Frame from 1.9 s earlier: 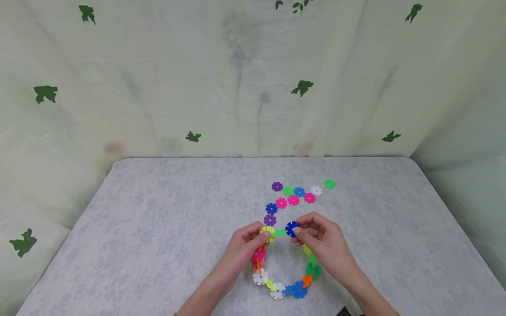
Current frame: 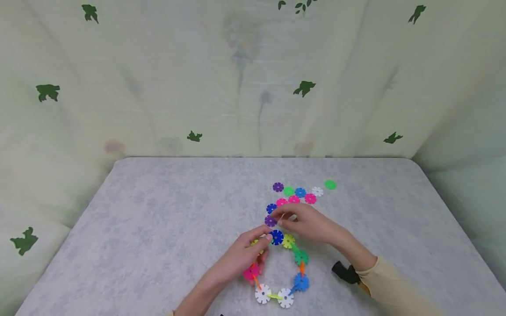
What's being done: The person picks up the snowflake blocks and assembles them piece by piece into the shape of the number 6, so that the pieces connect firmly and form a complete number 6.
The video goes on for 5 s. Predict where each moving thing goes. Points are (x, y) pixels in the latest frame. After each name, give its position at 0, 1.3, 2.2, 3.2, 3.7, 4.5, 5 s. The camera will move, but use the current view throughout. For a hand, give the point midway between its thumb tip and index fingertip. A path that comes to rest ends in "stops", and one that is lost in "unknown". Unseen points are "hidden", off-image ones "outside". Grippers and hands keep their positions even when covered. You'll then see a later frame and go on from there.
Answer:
dark blue snowflake block: (277, 237) (276, 236) (272, 233) (271, 235) (270, 233) (265, 233) (265, 235)
purple snowflake block: (270, 221) (289, 224) (284, 234) (280, 236) stops
right hand: (268, 221) (281, 224) (278, 237) (274, 239) (283, 231) stops

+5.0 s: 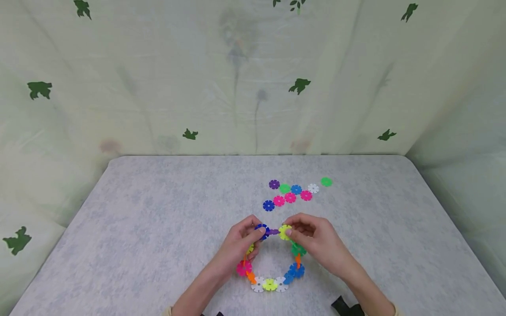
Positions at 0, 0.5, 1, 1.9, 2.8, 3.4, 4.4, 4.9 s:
multicolored snowflake block ring: (271, 260) (273, 259) (274, 260) (274, 259) (278, 251) stops
right hand: (277, 230) (277, 230) (275, 232) (275, 229) (279, 223) (279, 224) (314, 189) (318, 181)

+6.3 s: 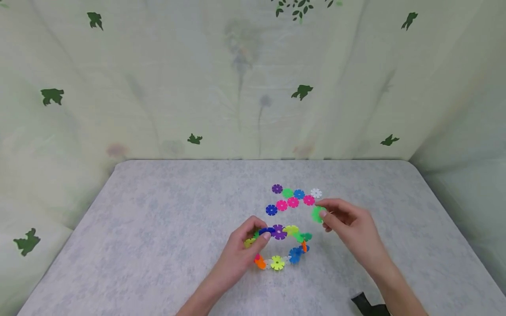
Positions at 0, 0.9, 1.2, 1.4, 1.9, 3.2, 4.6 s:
dark blue snowflake block: (267, 231) (274, 238) (276, 241) (278, 244) (273, 236) (259, 228) (263, 229)
purple snowflake block: (279, 232) hidden hidden hidden hidden (270, 227) (275, 229)
light green snowflake block: (319, 214) (289, 236) (290, 239) (289, 239) (285, 233) (266, 219) (271, 222)
left hand: (264, 231) (272, 241) (273, 246) (273, 248) (271, 238) (253, 227) (263, 225)
right hand: (312, 209) (284, 231) (283, 234) (282, 236) (284, 228) (311, 191) (314, 199)

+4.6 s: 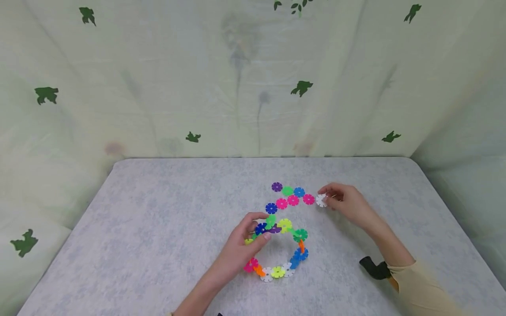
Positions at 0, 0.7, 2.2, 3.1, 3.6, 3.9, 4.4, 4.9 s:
multicolored snowflake block ring: (277, 250) (279, 255) (280, 259) (277, 259) (272, 263) (273, 265) (274, 267) (274, 269)
dark blue snowflake block: (262, 229) (266, 235) (270, 240) (264, 237) (257, 242) (257, 243) stops
purple snowflake block: (274, 229) (281, 238) (284, 244) (275, 235) (267, 239) stops
light green snowflake block: (270, 222) (276, 229) (280, 236) (272, 229) (263, 234) stops
white snowflake block: (321, 200) (302, 218) (289, 229) (279, 219) (268, 223) stops
left hand: (263, 224) (269, 231) (264, 238) (257, 231) (259, 222) (259, 226) stops
right hand: (314, 198) (297, 214) (283, 226) (285, 215) (301, 194) (306, 195) (303, 200) (304, 206)

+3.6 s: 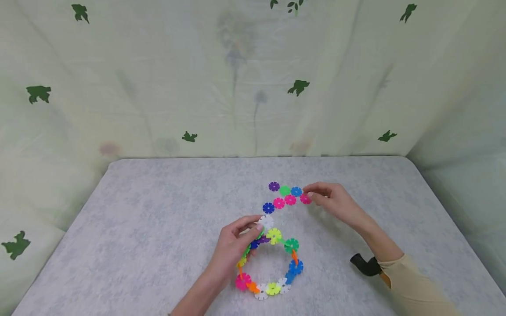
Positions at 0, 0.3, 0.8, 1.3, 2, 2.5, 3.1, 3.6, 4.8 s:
multicolored snowflake block ring: (270, 263) (270, 265) (272, 267) (271, 269) (273, 271) (275, 272) (277, 278) (278, 280) (269, 260)
dark blue snowflake block: (255, 242) (254, 243) (254, 245) (254, 246) (255, 248) (257, 249) (261, 254) (259, 256) (251, 240)
purple snowflake block: (264, 239) (264, 240) (264, 242) (264, 243) (266, 246) (267, 247) (271, 251) (270, 253) (261, 236)
light green snowflake block: (260, 234) (259, 235) (259, 236) (259, 237) (261, 240) (261, 241) (265, 245) (265, 246) (254, 232)
white snowflake block: (265, 223) (264, 223) (264, 223) (265, 225) (268, 228) (268, 228) (273, 233) (274, 236) (257, 219)
pink snowflake block: (305, 198) (305, 198) (308, 199) (309, 204) (296, 216) (286, 223) (284, 224) (282, 228) (263, 213)
left hand: (256, 222) (256, 225) (255, 226) (256, 227) (259, 229) (259, 229) (266, 233) (266, 234) (251, 220)
right hand: (298, 194) (303, 194) (300, 200) (302, 206) (289, 214) (281, 221) (279, 223) (277, 227) (284, 213)

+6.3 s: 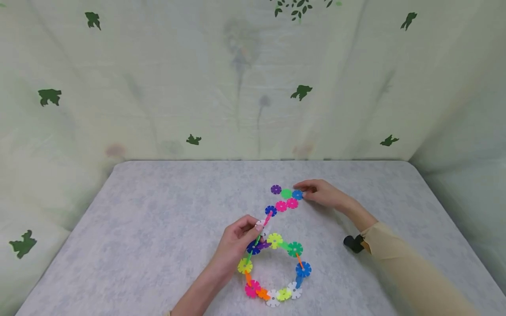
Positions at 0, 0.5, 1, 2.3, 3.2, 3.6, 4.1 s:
purple snowflake block: (264, 244) (264, 245) (265, 244) (267, 248) (271, 251) stops
light green snowflake block: (258, 240) (258, 240) (258, 240) (261, 244) (264, 249) stops
pink snowflake block: (267, 219) (267, 220) (267, 220) (271, 221) (278, 227) stops
light blue snowflake block: (297, 194) (300, 195) (303, 198) (299, 213) (289, 216) (289, 217) (286, 221)
left hand: (256, 226) (256, 227) (256, 226) (260, 227) (266, 232) stops
right hand: (291, 191) (291, 197) (294, 200) (291, 211) (283, 215) (283, 216) (280, 220)

